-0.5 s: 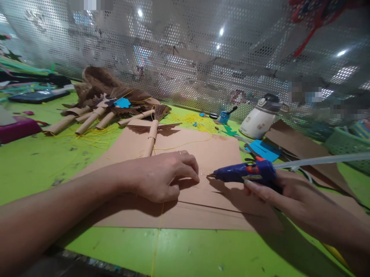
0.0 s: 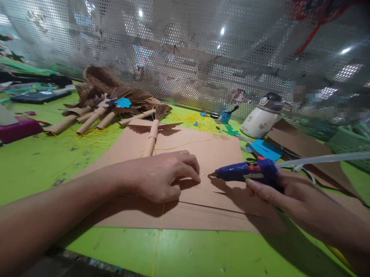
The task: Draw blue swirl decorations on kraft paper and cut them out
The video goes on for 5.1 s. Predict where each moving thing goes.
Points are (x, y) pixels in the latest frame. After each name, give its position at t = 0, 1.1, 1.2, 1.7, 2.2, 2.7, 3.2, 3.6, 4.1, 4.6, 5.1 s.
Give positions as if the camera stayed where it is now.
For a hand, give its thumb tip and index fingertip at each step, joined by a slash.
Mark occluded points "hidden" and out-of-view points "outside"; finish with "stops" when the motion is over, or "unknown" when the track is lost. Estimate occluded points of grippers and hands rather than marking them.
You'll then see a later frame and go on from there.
left hand: (173, 186)/(196, 192) (170, 188)/(189, 196) stops
right hand: (247, 183)/(234, 176) (245, 183)/(232, 180) (244, 182)/(235, 184) (244, 183)/(251, 201) (244, 182)/(258, 204) (246, 182)/(268, 208) (246, 184)/(262, 208) (244, 181)/(240, 194) (245, 183)/(268, 211) (246, 183)/(243, 192) (244, 182)/(247, 198)

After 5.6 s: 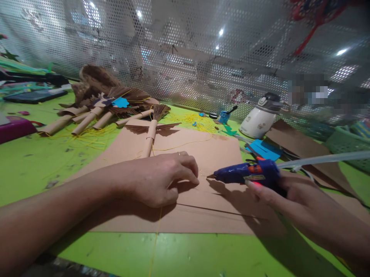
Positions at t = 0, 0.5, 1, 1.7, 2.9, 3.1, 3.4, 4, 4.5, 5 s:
right hand: (244, 183)/(235, 187) (245, 187)/(243, 202) (252, 184)/(258, 203) (250, 184)/(266, 208) (255, 185)/(275, 212) (254, 185)/(275, 211) (255, 184)/(277, 210) (249, 182)/(258, 201) (248, 183)/(259, 202) (252, 184)/(266, 208)

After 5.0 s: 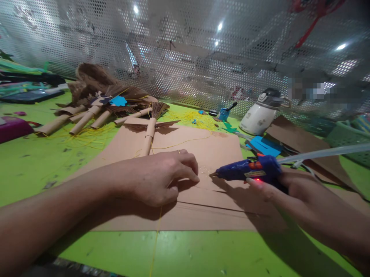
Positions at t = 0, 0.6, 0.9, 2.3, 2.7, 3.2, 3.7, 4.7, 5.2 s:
right hand: (252, 181)/(267, 205) (255, 178)/(264, 200) (254, 178)/(266, 200) (255, 180)/(277, 211) (253, 179)/(275, 205) (248, 178)/(269, 198) unknown

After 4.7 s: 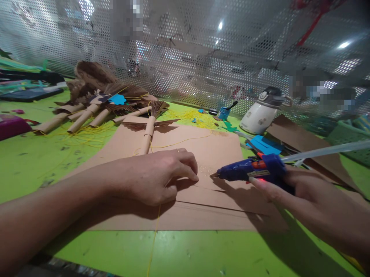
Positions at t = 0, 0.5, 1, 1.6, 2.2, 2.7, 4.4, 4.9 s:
blue hot glue gun: (260, 168) (259, 169) (253, 169) (258, 168) (261, 168) (256, 168) hidden (271, 158)
right hand: (258, 181)/(284, 214) (256, 180)/(281, 213) (250, 179)/(279, 217) (258, 182)/(292, 217) (241, 171)/(253, 190) (246, 178)/(279, 215) unknown

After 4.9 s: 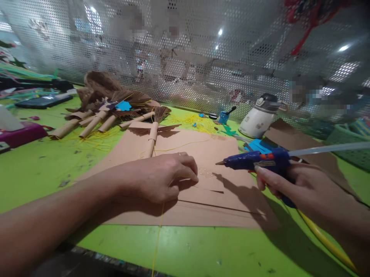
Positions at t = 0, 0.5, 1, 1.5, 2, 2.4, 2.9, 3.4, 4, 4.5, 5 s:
blue hot glue gun: (265, 161) (265, 158) (262, 158) (269, 166) (259, 174) (260, 175) (265, 176) (265, 178) (258, 182) (256, 182) (253, 182)
left hand: (169, 187)/(186, 196) (171, 189)/(179, 199) (176, 189)/(184, 199) (185, 190)/(194, 196) (185, 191)/(199, 193) (185, 190)/(199, 193) (185, 189)/(197, 195) (188, 190)/(198, 196) (186, 190)/(198, 196) (185, 189)/(197, 197) (188, 188)/(194, 197)
right hand: (255, 170)/(267, 193) (253, 167)/(258, 185) (256, 160)/(258, 183) (261, 173)/(263, 197) (251, 180)/(254, 201) (253, 183)/(257, 203) (259, 187)/(261, 206) (258, 185)/(259, 205) (252, 188)/(259, 210) (249, 190)/(254, 209) (248, 192)/(245, 202)

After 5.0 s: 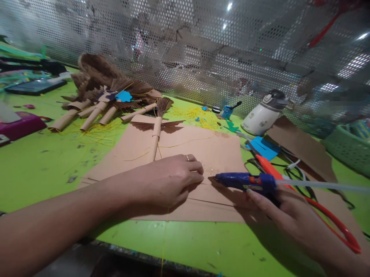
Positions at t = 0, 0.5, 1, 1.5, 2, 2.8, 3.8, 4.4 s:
right hand: (248, 192)/(244, 199) (247, 191)/(245, 200) (248, 193)/(242, 198) (250, 193)/(243, 195) (250, 193)/(241, 193) (248, 189)/(245, 199) (250, 196)/(254, 209) (254, 194)/(255, 207)

